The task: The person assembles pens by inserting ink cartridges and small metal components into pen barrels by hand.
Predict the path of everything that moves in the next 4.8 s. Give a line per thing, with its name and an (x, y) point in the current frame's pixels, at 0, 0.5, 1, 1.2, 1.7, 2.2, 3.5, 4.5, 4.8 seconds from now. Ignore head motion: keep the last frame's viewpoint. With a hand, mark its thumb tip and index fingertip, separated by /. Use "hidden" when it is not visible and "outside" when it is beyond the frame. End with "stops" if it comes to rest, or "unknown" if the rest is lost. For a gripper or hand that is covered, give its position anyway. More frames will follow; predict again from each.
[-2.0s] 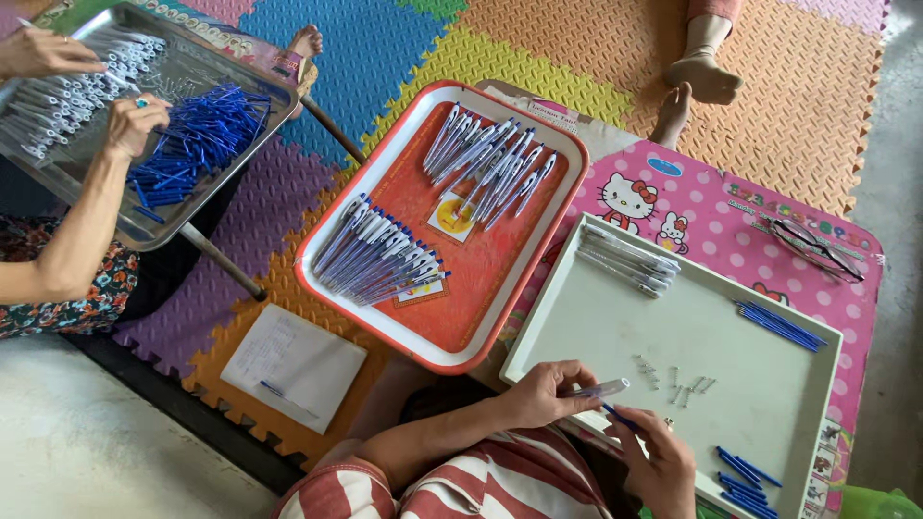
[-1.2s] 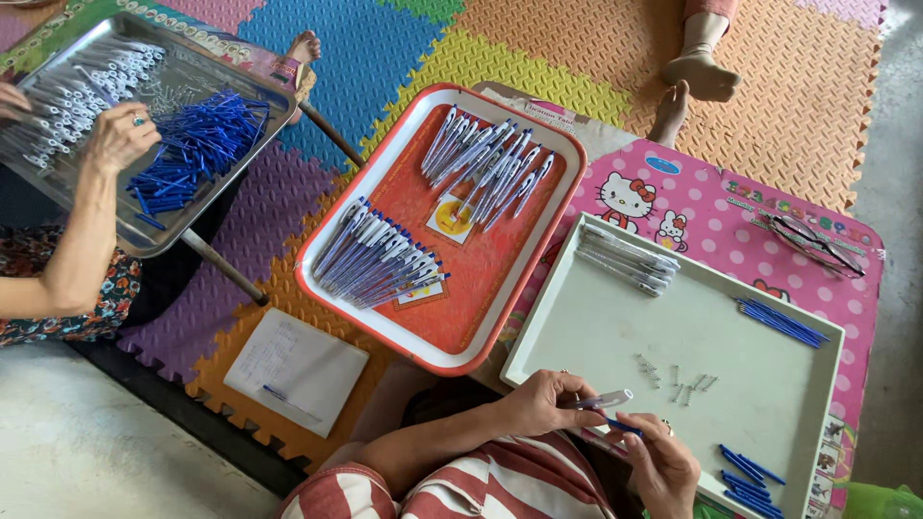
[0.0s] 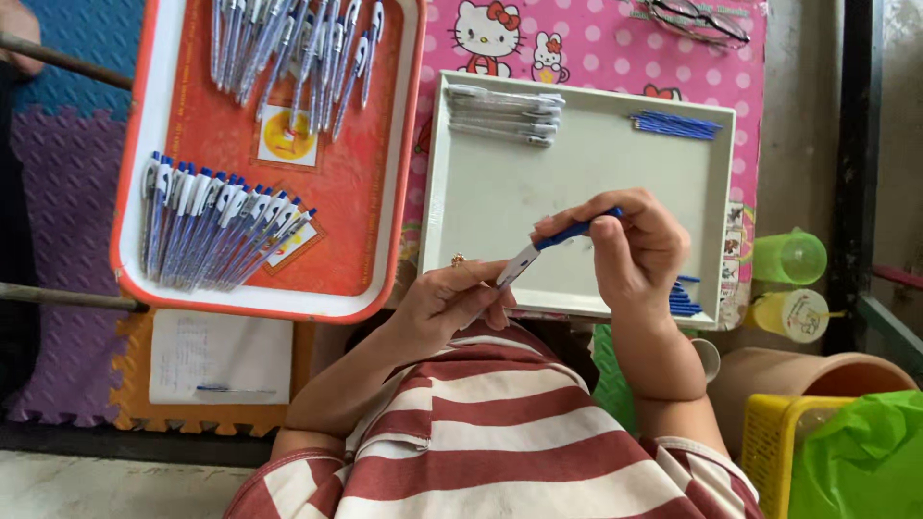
clear pen barrel with white clip: (511, 272) (513, 279) (513, 271) (509, 277) (508, 273) (509, 276) (511, 249) (533, 269) (537, 278)
blue plastic pen plunger: (575, 229) (558, 228) (555, 214) (553, 217) (539, 216) (539, 223) hidden hidden (563, 263)
left hand: (491, 295)/(518, 267) (496, 301)/(520, 268) (505, 289)/(522, 255) (498, 298)/(522, 272) (496, 295)/(519, 261) (497, 296)/(521, 262) (501, 279)/(500, 251) (525, 298)/(536, 273) (519, 292)/(531, 274)
right hand: (604, 219)/(582, 215) (555, 220)/(544, 229) (523, 221)/(512, 224) (534, 224)/(512, 236) (571, 242)/(537, 196) (562, 243)/(530, 209) (499, 276)/(518, 207) (507, 287)/(540, 225) (533, 293)/(548, 207)

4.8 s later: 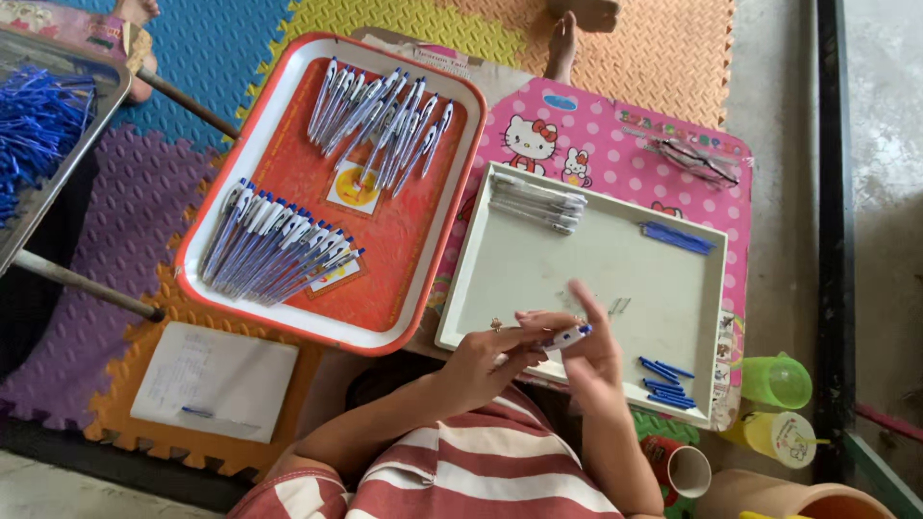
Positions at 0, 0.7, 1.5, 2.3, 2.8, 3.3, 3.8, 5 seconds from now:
clear pen barrel with white clip: (560, 340) (568, 364) (228, 212) (229, 214) hidden hidden hidden hidden
blue plastic pen plunger: (584, 330) (594, 354) (241, 182) hidden hidden hidden hidden hidden
thin blue ink cartridge: hidden hidden hidden hidden hidden (679, 234) (707, 247) (583, 306)
small metal spring: hidden hidden hidden hidden (572, 293) (571, 286) (569, 278) (533, 298)
left hand: (540, 352)/(553, 337) (538, 379)/(551, 365) (233, 239)/(230, 218) (259, 227)/(251, 231) (532, 259)/(524, 254) (552, 282)/(569, 288) (561, 282)/(569, 280) (552, 307)/(562, 280)
right hand: (554, 352)/(578, 280) (543, 367)/(549, 336) (575, 328)/(550, 341) (551, 352)/(558, 358) (688, 315)/(683, 309) (693, 238)/(690, 233) (710, 274)/(711, 266) (602, 310)/(599, 304)

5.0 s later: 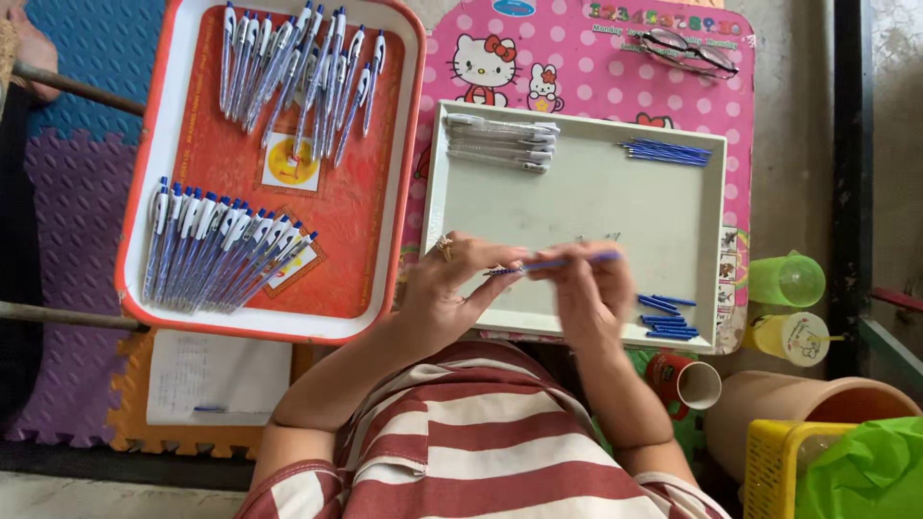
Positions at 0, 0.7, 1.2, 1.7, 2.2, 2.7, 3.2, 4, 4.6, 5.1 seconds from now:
thin blue ink cartridge: (562, 261) (606, 262) (637, 250) (623, 262) (543, 257) hidden hidden hidden hidden hidden
clear pen barrel with white clip: hidden (509, 168) (546, 225) (529, 255) (495, 292) (416, 191) (447, 255) (446, 268) (450, 265) (479, 257)
blue plastic pen plunger: hidden hidden hidden hidden hidden hidden hidden hidden (665, 299) (662, 265)
small metal spring: (498, 271) (563, 253) (594, 245) hidden hidden hidden hidden hidden hidden hidden
left hand: (522, 276)/(527, 247) (509, 176)/(514, 161) (537, 229)/(538, 223) (522, 257)/(535, 239) (495, 308)/(505, 293) (418, 202)/(423, 207) (456, 270)/(461, 246) (454, 280)/(460, 259) (455, 280)/(449, 229) (487, 282)/(488, 241)
right hand: (583, 263)/(580, 256) (623, 266)/(619, 247) (663, 263)/(660, 249) (647, 265)/(643, 258) (535, 269)/(531, 248) (493, 294)/(489, 269) (519, 297)/(515, 293) (684, 161)/(681, 158) (672, 315)/(672, 294) (658, 271)/(647, 257)

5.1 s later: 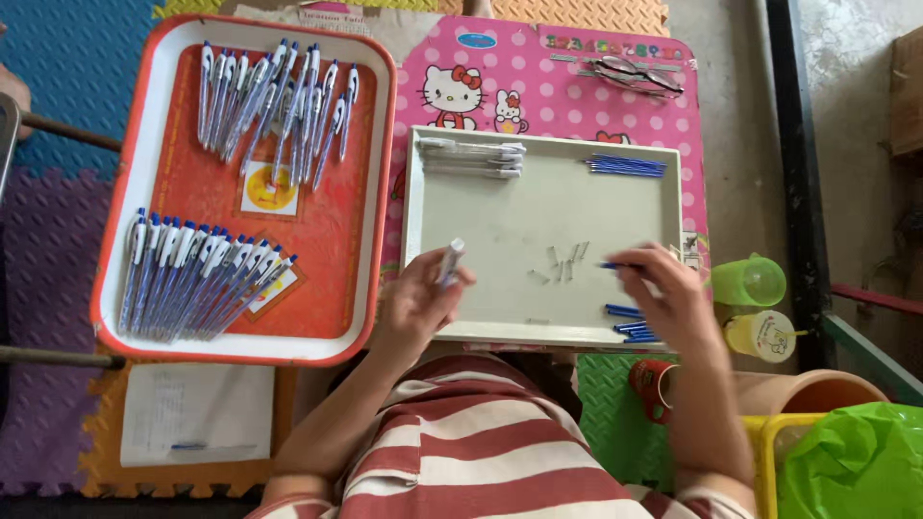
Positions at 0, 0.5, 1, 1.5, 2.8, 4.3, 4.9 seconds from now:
clear pen barrel with white clip: (448, 265) (458, 255) (481, 278) (496, 273) (514, 255) (534, 289) (545, 308)
blue plastic pen plunger: (622, 265) (505, 277) (531, 235) (526, 239) hidden (567, 274) (575, 296)
left hand: (458, 289)/(457, 250) (473, 274)/(472, 242) (482, 299)/(490, 267) (496, 297)/(505, 261) (498, 292)/(505, 265) (504, 311)/(516, 294) (513, 326)/(527, 304)
right hand: (619, 271)/(607, 258) (496, 285)/(490, 274) (527, 233)/(524, 227) (525, 255)/(521, 208) (500, 263)/(537, 205) (602, 270)/(554, 261) (532, 315)/(547, 272)

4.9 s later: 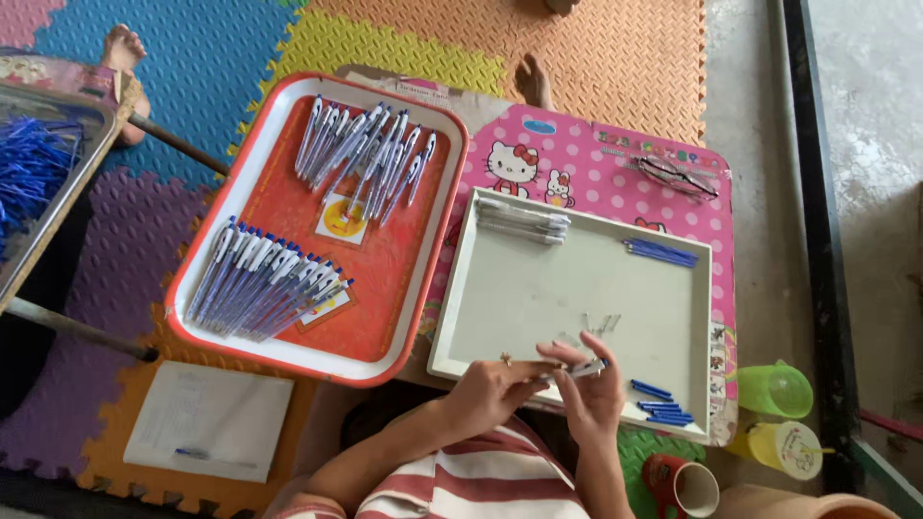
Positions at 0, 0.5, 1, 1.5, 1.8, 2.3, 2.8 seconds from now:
clear pen barrel with white clip: (574, 371) (568, 382) (569, 381) (557, 385) (541, 381) (488, 319) (277, 281)
blue plastic pen plunger: (604, 363) (598, 379) (598, 375) (588, 383) hidden hidden hidden
left hand: (541, 383)/(557, 364) (530, 380)/(550, 366) (533, 391)/(545, 374) (520, 385)/(539, 371) (512, 387)/(528, 371) (448, 341)/(466, 332) (294, 303)/(285, 280)
right hand: (561, 375)/(580, 336) (613, 373)/(556, 370) (549, 389)/(559, 355) (596, 377)/(543, 372) (576, 373)/(535, 369) (533, 375)/(564, 324) (555, 353)/(572, 322)

